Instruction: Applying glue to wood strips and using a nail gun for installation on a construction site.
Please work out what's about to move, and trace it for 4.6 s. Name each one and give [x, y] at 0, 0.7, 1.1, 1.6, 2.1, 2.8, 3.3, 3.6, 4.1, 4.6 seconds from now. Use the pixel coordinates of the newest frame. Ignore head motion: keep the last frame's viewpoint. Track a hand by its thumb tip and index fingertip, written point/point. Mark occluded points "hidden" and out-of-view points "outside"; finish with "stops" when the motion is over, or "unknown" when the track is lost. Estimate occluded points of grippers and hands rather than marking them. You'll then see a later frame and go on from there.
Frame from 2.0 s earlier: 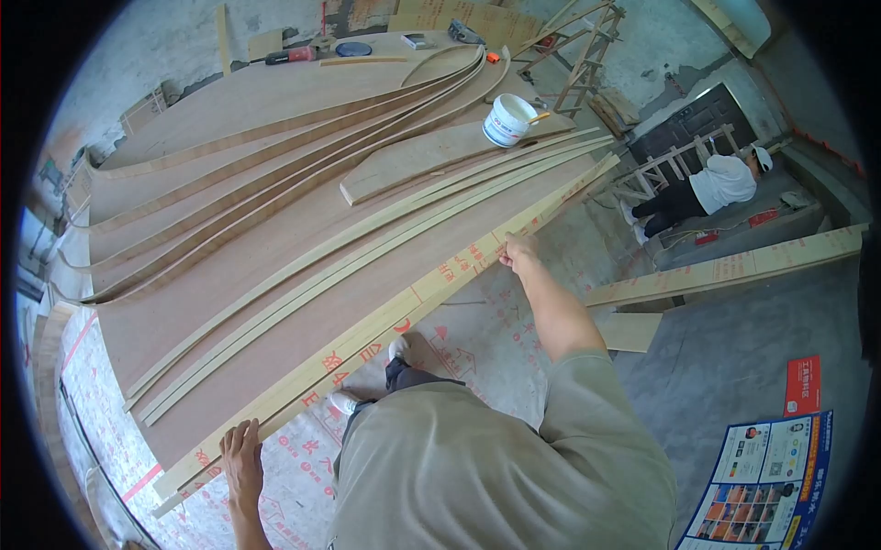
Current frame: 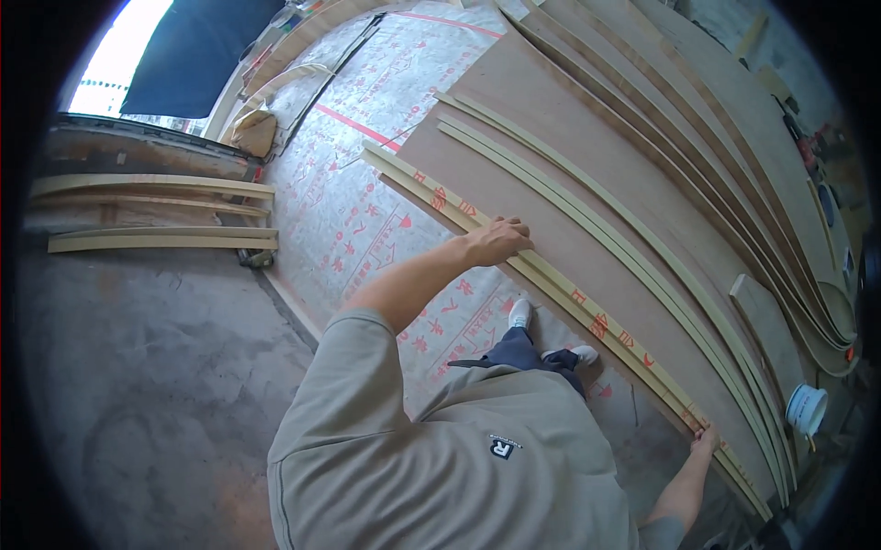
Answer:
long wood strips with red print: [585, 311] [613, 337] [620, 333] [627, 271] [627, 271] [627, 271] [627, 271] [627, 271] hidden hidden
left hand: [515, 257]/[532, 247] [515, 269]/[541, 253] [474, 231]/[499, 211] [627, 392]/[630, 388] [694, 511]/[695, 505] [730, 549]/[730, 549] [767, 541]/[768, 541] [796, 518]/[797, 515] unknown
right hand: [714, 418]/[706, 425] [661, 395]/[671, 379] [636, 353]/[641, 344] [646, 441]/[647, 440] [652, 529]/[640, 527] [628, 549]/[624, 549] [715, 548]/[713, 547] [755, 527]/[754, 526] [764, 523]/[763, 522] [791, 514]/[790, 514]

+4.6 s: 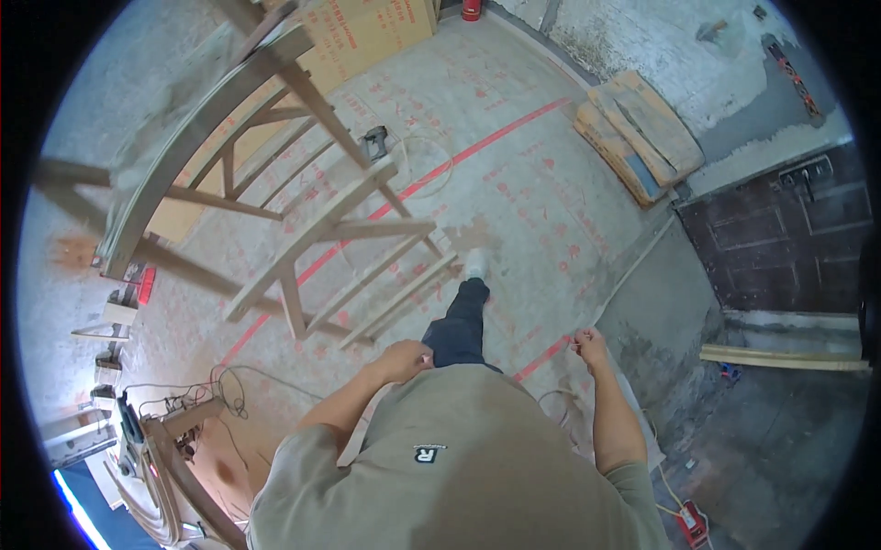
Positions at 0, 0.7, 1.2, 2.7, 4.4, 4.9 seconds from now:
gray pneumatic nail gun: [376, 142] [376, 142] [376, 142] [487, 107] [345, 522] [279, 546]
left hand: [435, 366]/[424, 366] [469, 160]/[468, 168] [434, 91]/[438, 97] [517, 113]/[507, 123] [577, 390]/[573, 406] [381, 528]/outside
right hand: [576, 333]/[575, 336] [595, 180]/[598, 187] [524, 70]/[528, 75] [475, 74]/[470, 80] [340, 522]/[334, 520] outside/[296, 543]

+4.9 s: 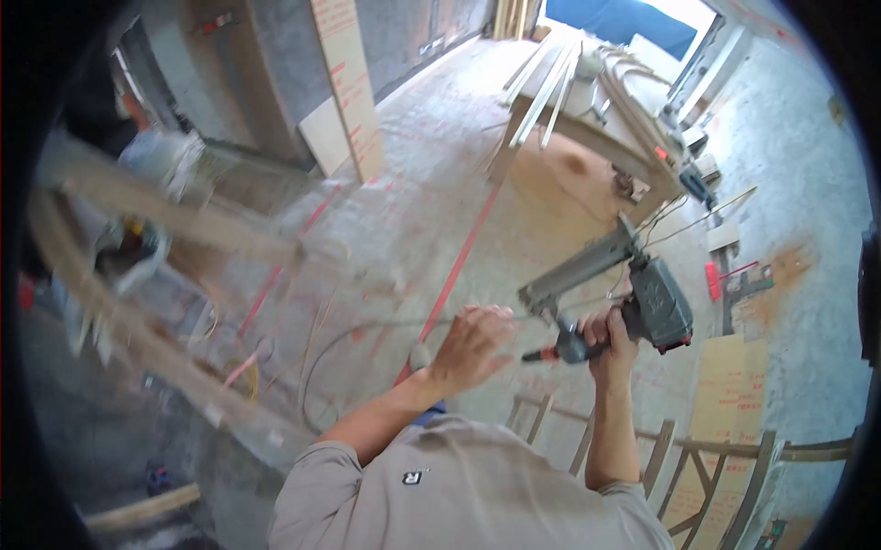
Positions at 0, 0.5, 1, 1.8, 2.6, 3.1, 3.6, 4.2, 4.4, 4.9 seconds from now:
gray pneumatic nail gun: [619, 296] [594, 189] [560, 92] [461, 54] [494, 108] [550, 142] [592, 105] [590, 102] [588, 95] [588, 95]
small gray strip of nails: hidden hidden hidden hidden [463, 76] [572, 90] [589, 99] hidden hidden hidden
left hand: [505, 354]/[512, 325] [527, 218]/[541, 187] [509, 127]/[504, 105] [460, 48]/[466, 57] [464, 80]/[467, 83] [571, 92]/[575, 95] [583, 94]/[584, 96] [497, 72]/[498, 75] [501, 75]/[500, 77] [464, 82]/[466, 85]
right hand: [616, 309]/[608, 320] [610, 200]/[599, 198] [563, 115]/[561, 117] [460, 67]/[459, 70] [478, 115]/[487, 118] [539, 135]/[547, 146] [587, 102]/[593, 100] [577, 99]/[582, 101] [552, 78]/[551, 79] [364, 141]/[359, 144]

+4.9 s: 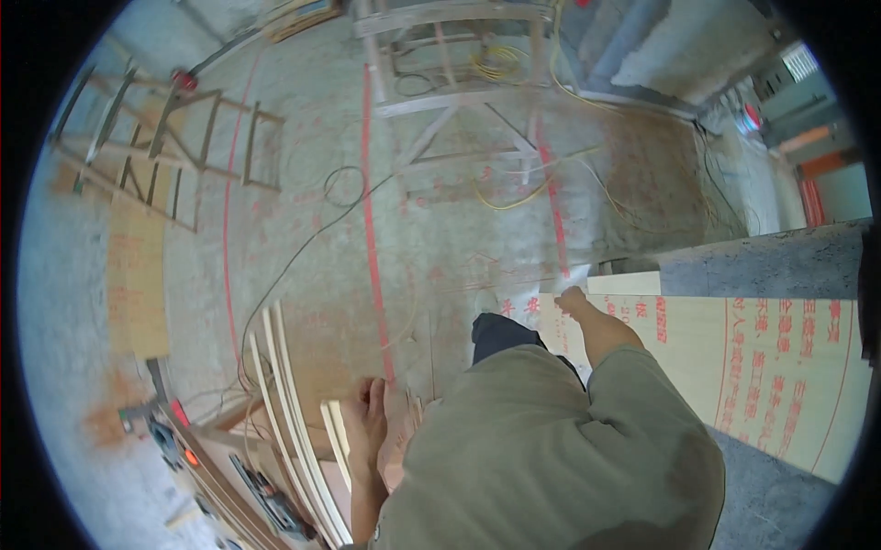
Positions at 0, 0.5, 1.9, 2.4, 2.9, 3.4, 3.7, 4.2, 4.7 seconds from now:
left hand: [381, 380]/[383, 384] [365, 273]/[364, 273] outside unknown
right hand: [552, 298]/[559, 294] [547, 193]/[546, 197] [593, 73]/[590, 70] [601, 113]/[599, 110] [602, 145]/[602, 144] [567, 165]/[567, 164] [561, 140]/[561, 139] [581, 139]/[582, 137] [588, 176]/[590, 173]

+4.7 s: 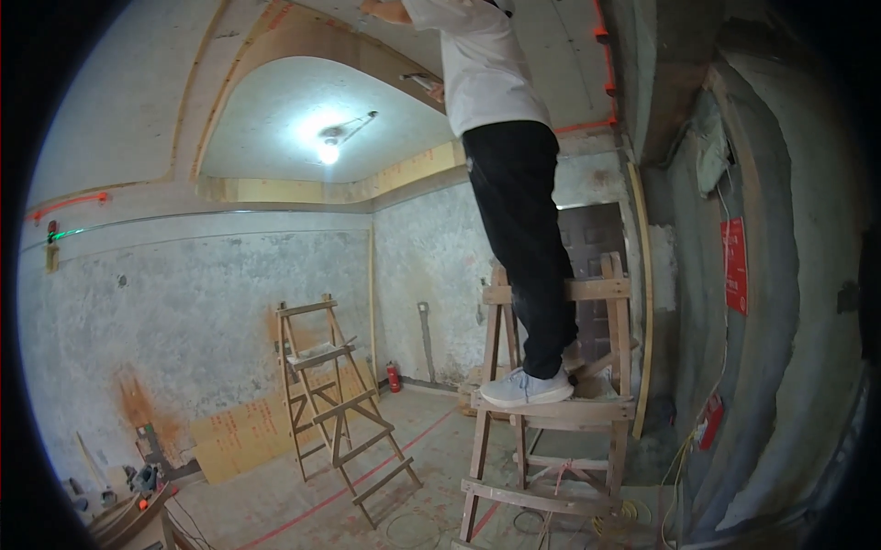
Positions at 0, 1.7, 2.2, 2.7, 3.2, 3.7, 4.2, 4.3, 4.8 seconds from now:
left hand: outside [702, 541]/[699, 542] [775, 489]/[772, 491] [818, 481]/[815, 484] unknown

